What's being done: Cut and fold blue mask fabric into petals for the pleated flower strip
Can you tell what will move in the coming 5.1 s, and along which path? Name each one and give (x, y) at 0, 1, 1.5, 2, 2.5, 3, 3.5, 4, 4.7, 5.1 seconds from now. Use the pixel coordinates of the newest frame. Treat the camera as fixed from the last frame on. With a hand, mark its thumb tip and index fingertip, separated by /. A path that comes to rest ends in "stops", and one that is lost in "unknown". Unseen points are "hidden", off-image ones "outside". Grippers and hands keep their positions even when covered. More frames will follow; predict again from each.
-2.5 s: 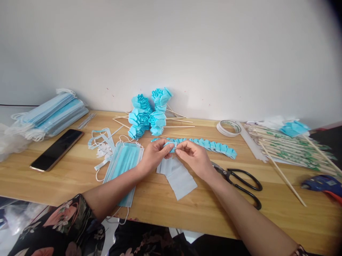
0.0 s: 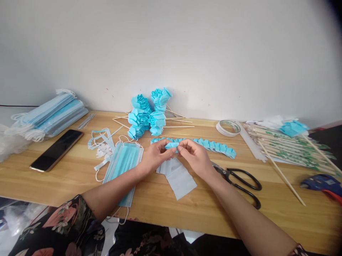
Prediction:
left hand: (179, 148)/(173, 150) (177, 149)/(172, 152) (177, 149)/(172, 153) (177, 150)/(172, 154) (178, 150)/(172, 154) (179, 150)/(174, 154) (179, 151)/(173, 154) (180, 153)/(173, 156) (178, 151)/(174, 157) (172, 144)/(171, 153)
right hand: (178, 147)/(179, 151) (210, 130)/(208, 135) (227, 172)/(219, 170) (225, 171)/(217, 167) (225, 168)/(222, 169) (202, 152)/(196, 152) (185, 151)/(178, 151) (184, 152)/(177, 152) (183, 152)/(177, 152) (180, 154)/(172, 150)

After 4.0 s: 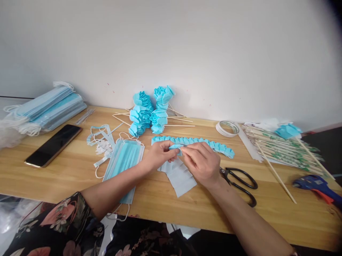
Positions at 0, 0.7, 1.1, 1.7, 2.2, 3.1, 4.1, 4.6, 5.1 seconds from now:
small folded blue fabric petal: (176, 148) (177, 148) (174, 148) (178, 155) (180, 147) stops
left hand: (182, 152)/(175, 154) (180, 149)/(176, 155) (175, 143)/(173, 151) (179, 151)/(174, 158) (182, 153)/(176, 154) (181, 150)/(175, 153) stops
right hand: (186, 150)/(180, 150) (185, 151)/(179, 150) (182, 153)/(174, 148) (183, 154)/(179, 141) (184, 152)/(181, 139) (193, 148)/(187, 137) (212, 166)/(208, 168) (213, 165)/(210, 169) (215, 161)/(213, 167)

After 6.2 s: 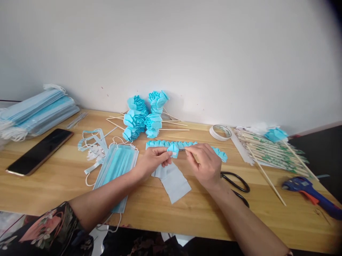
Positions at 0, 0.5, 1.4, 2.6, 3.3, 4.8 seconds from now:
small folded blue fabric petal: (174, 150) (175, 152) (175, 153) (172, 153) (175, 151) (180, 160)
left hand: (174, 152)/(171, 162) (176, 154)/(171, 165) (176, 154)/(172, 166) (174, 151)/(170, 163) (177, 154)/(171, 161) (177, 163)/(167, 173)
right hand: (189, 150)/(185, 151) (186, 152)/(181, 153) (186, 152)/(180, 152) (181, 155)/(174, 152) (179, 155)/(175, 145) (180, 153)/(176, 145)

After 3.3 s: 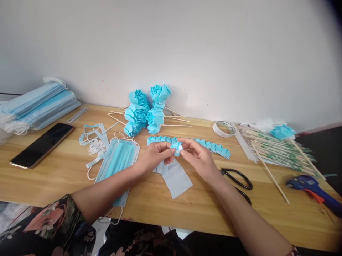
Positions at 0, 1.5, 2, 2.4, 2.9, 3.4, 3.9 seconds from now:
small folded blue fabric petal: (177, 147) (182, 156) (178, 145) (176, 148) (175, 151) stops
left hand: (179, 149)/(173, 156) (179, 159)/(168, 169) (177, 151)/(172, 159) (176, 150)/(172, 153) (179, 152)/(175, 154) (175, 148)/(172, 154) (173, 144)/(170, 153)

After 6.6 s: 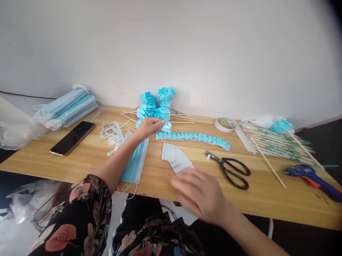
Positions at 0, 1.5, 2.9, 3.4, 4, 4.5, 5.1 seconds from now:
small folded blue fabric petal: (166, 127) (173, 153) stops
white pleated mask fabric sheet: (169, 152) (169, 152) (169, 152) (186, 174) (202, 150) (198, 132) (171, 136)
left hand: (167, 121)/(156, 131) (147, 150)/(146, 149) (145, 149)/(147, 148) (171, 189)/(172, 190) (177, 154)/(179, 142) (187, 130)/(187, 132) (169, 121)/(168, 126)
right hand: (175, 183)/(169, 173) (230, 171)/(224, 160) (250, 172)/(242, 165) (195, 166)/(196, 169) (207, 146)/(200, 134) (213, 122)/(212, 111) (203, 133)/(194, 124)

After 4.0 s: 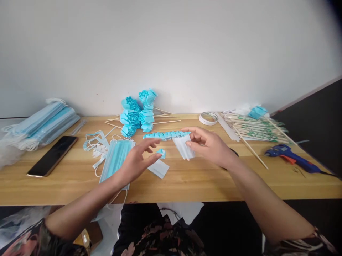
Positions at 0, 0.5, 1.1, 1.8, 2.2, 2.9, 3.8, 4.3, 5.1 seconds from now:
white pleated mask fabric sheet: (184, 146) (177, 130) (155, 139) (161, 149) (160, 146) (169, 143) (180, 130) (186, 129) (183, 132)
left hand: (161, 154)/(163, 143) (166, 129)/(169, 131) (151, 123)/(151, 128) (160, 131)/(158, 136) (160, 131)/(158, 136) (165, 127)/(165, 130) (169, 120)/(166, 127) (158, 117)/(146, 101) (172, 122)/(165, 113)
right hand: (188, 142)/(181, 132) (190, 118)/(188, 108) (183, 130)/(174, 122) (167, 148)/(160, 154) (166, 148)/(163, 151) (179, 131)/(173, 120) (186, 123)/(185, 126) (191, 120)/(189, 123) (191, 121)/(190, 131)

